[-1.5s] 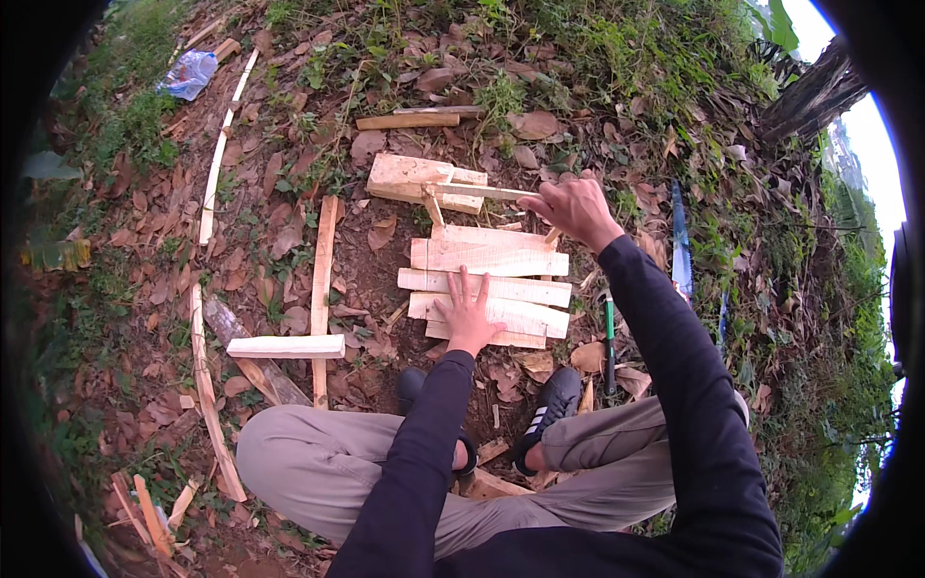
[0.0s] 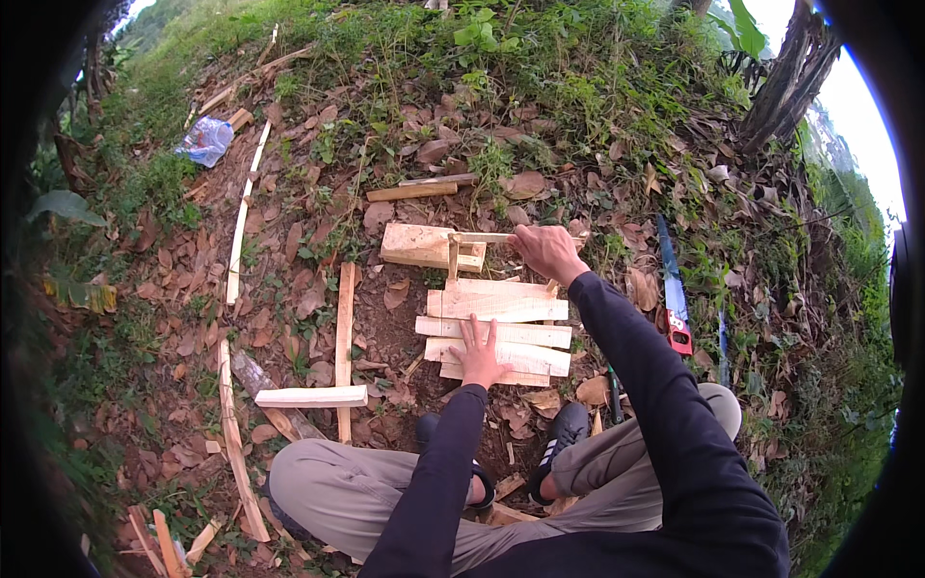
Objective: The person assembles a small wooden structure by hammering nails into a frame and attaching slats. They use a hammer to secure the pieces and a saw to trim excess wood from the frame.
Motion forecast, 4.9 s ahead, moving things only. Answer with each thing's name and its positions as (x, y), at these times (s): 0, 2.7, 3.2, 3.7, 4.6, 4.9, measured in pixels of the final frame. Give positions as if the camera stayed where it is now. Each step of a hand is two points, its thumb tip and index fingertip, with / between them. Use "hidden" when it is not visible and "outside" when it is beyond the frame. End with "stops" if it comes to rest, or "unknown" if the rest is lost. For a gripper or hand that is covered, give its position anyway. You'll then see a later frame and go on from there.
right hand: (510, 237)/(529, 242) (647, 292)/(651, 300) (651, 293)/(659, 306) (652, 294)/(659, 307) (654, 292)/(657, 303) (649, 281)/(656, 296)

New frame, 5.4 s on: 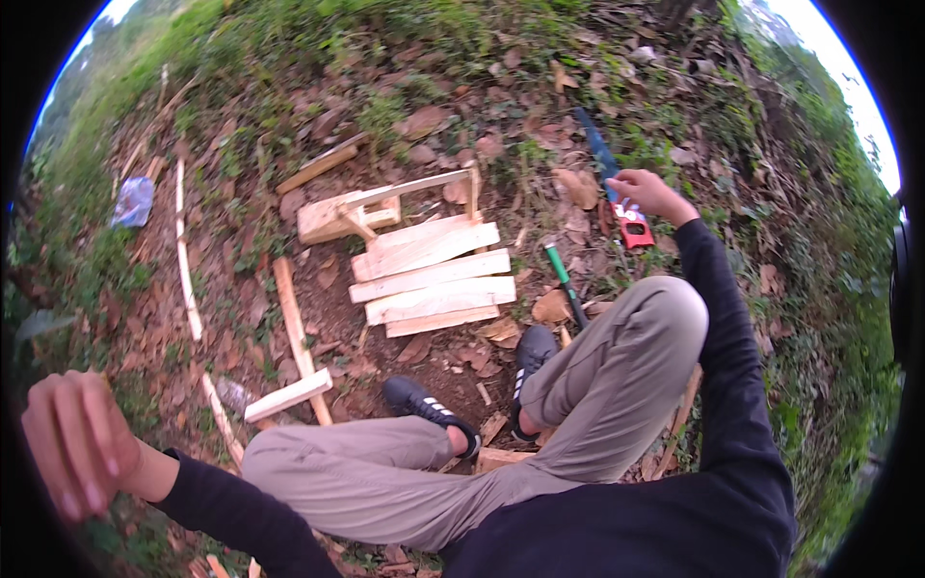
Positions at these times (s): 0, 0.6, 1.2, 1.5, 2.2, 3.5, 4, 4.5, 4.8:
small slatted wooden chair: (428, 264) (428, 264) (438, 265) (422, 257) (357, 270) (352, 271) (420, 230) (416, 236) (416, 254)
wide blue hand saw with red handle: (608, 173) (622, 182) (666, 225) (673, 245) (555, 213) stops
slotted wooden block: (344, 217) (344, 217) (344, 217) (344, 217) (344, 217) (447, 233) hidden hidden hidden
right hand: (610, 181)/(613, 189) (616, 244)/(623, 238) (654, 254)/(660, 260) (664, 288)/(666, 299) (565, 289)/(573, 294) (474, 240)/(478, 201) (487, 252)/(485, 257) (481, 244)/(481, 253) (488, 252)/(486, 259)

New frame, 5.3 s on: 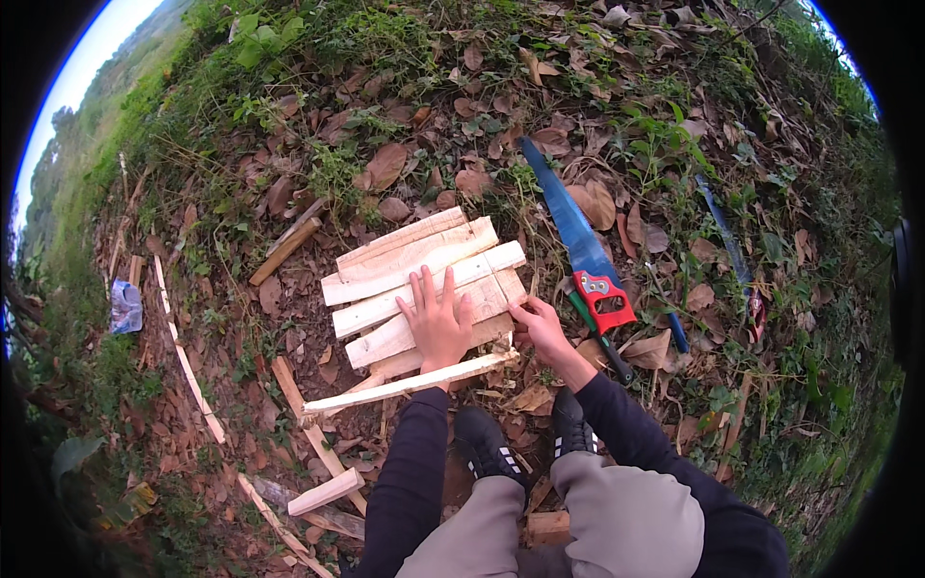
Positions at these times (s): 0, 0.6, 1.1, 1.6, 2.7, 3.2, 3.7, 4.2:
left hand: (465, 296)/(448, 268) (466, 289)/(442, 261) (461, 301)/(446, 270) (465, 297)/(447, 266) (469, 292)/(449, 262) (470, 281)/(449, 250) (450, 278)/(424, 246) (451, 273)/(426, 243)
right hand: (510, 302)/(507, 302) (505, 280)/(503, 289) (504, 293)/(493, 295) (502, 295)/(491, 292) (504, 289)/(502, 295) (508, 277)/(508, 293) (558, 293)/(569, 299) (586, 320)/(600, 313)

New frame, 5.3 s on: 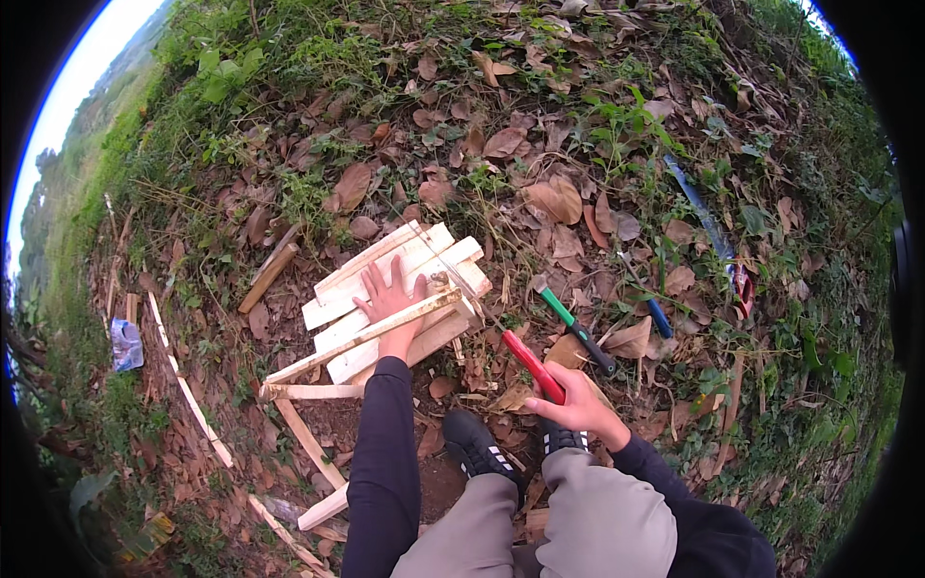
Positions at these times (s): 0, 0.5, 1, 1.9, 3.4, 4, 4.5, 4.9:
small slatted wooden chair: (396, 309) (397, 297) (393, 300) (393, 305) (380, 302) (408, 303) (432, 281) (413, 278)
wide blue hand saw with red handle: (484, 314) (486, 300) (483, 313) (487, 303) (488, 317) (506, 328) (524, 315) (523, 309)
left hand: (423, 279)/(395, 258) (426, 269)/(399, 251) (422, 274)/(395, 253) (420, 276)/(394, 253) (409, 298)/(387, 254) (275, 273)/(297, 318) (410, 309)/(408, 305) (412, 278)/(380, 253)
right hand: (528, 393)/(541, 386) (523, 378)/(540, 379) (515, 381)/(529, 391) (521, 383)/(527, 390) (520, 394)/(539, 400) (528, 412)/(544, 421) (539, 394)/(551, 401) (541, 391)/(555, 402)

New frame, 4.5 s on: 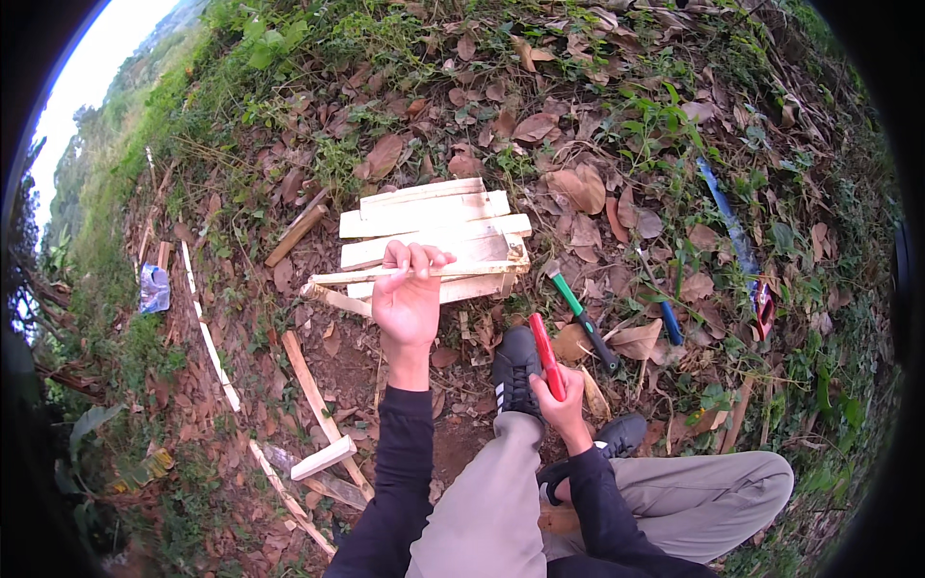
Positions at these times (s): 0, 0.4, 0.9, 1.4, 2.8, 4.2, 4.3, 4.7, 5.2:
small slatted wooden chair: (431, 249) (431, 249) (434, 248) (428, 248) (366, 272) (298, 463) (296, 455) (285, 437) (290, 472)
wide blue hand saw with red handle: (529, 296) (529, 291) (530, 290) (525, 278) (559, 247) (434, 181) (428, 191) (333, 210) (317, 273)
slotted wooden block: hidden hidden hidden hidden hidden (397, 265) (393, 279) (340, 305) (374, 303)
left hand: (406, 272)/(405, 269) (429, 249)/(401, 222) (434, 253)/(399, 224) (435, 253)/(397, 227) (336, 253)/(310, 265) (221, 510)/(212, 530) (224, 509)/(215, 525) (223, 507)/(225, 516) (233, 530)/(235, 549)
right hand: (535, 378)/(546, 387) (536, 376)/(549, 388) (535, 374)/(548, 388) (534, 369)/(544, 383) (569, 338)/(574, 353) (391, 265)/(415, 249) (386, 264)/(413, 256) (389, 288)/(385, 284) (377, 308)/(371, 296)

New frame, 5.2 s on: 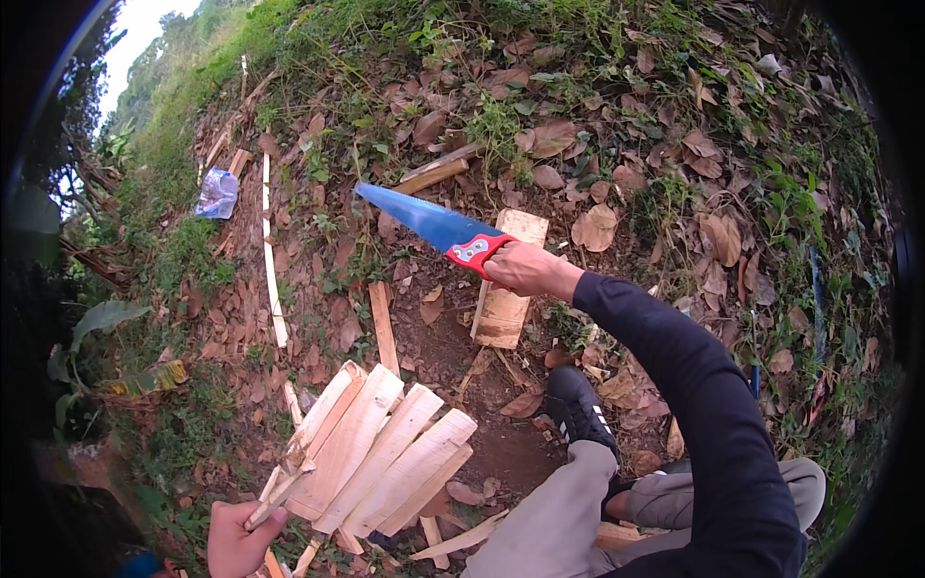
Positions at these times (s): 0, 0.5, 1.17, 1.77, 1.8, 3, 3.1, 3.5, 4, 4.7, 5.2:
small slatted wooden chair: (376, 452) (397, 438) (397, 442) (409, 429) (409, 427) (421, 425) (418, 424) (420, 416) (426, 425) stops
wide blue hand saw with red handle: (441, 228) (487, 209) (501, 235) (514, 242) (513, 244) (667, 211) stops
slotted wooden block: (507, 282) (548, 293) (566, 297) (568, 302) (568, 303) (575, 304) (579, 300) (605, 281) stops
left hand: (281, 511)/(276, 531) (307, 511)/(294, 525) (312, 503)/(296, 524) (320, 503)/(301, 524) (322, 503)/(303, 524) (380, 474)/(369, 481) (376, 476)/(366, 483) (384, 470)/(373, 478) (383, 478)/(371, 487) (384, 486)/(372, 495) (387, 487)/(370, 501)
right hand: (504, 288)/(503, 274) (560, 292)/(558, 275) (570, 288)/(571, 284) (579, 301)/(577, 293) (580, 303)/(577, 294) (575, 333)/(552, 282) (582, 326)/(561, 274) (526, 322)/(525, 311) (525, 294)/(523, 288) (500, 303)/(505, 298) (507, 300)/(511, 295)

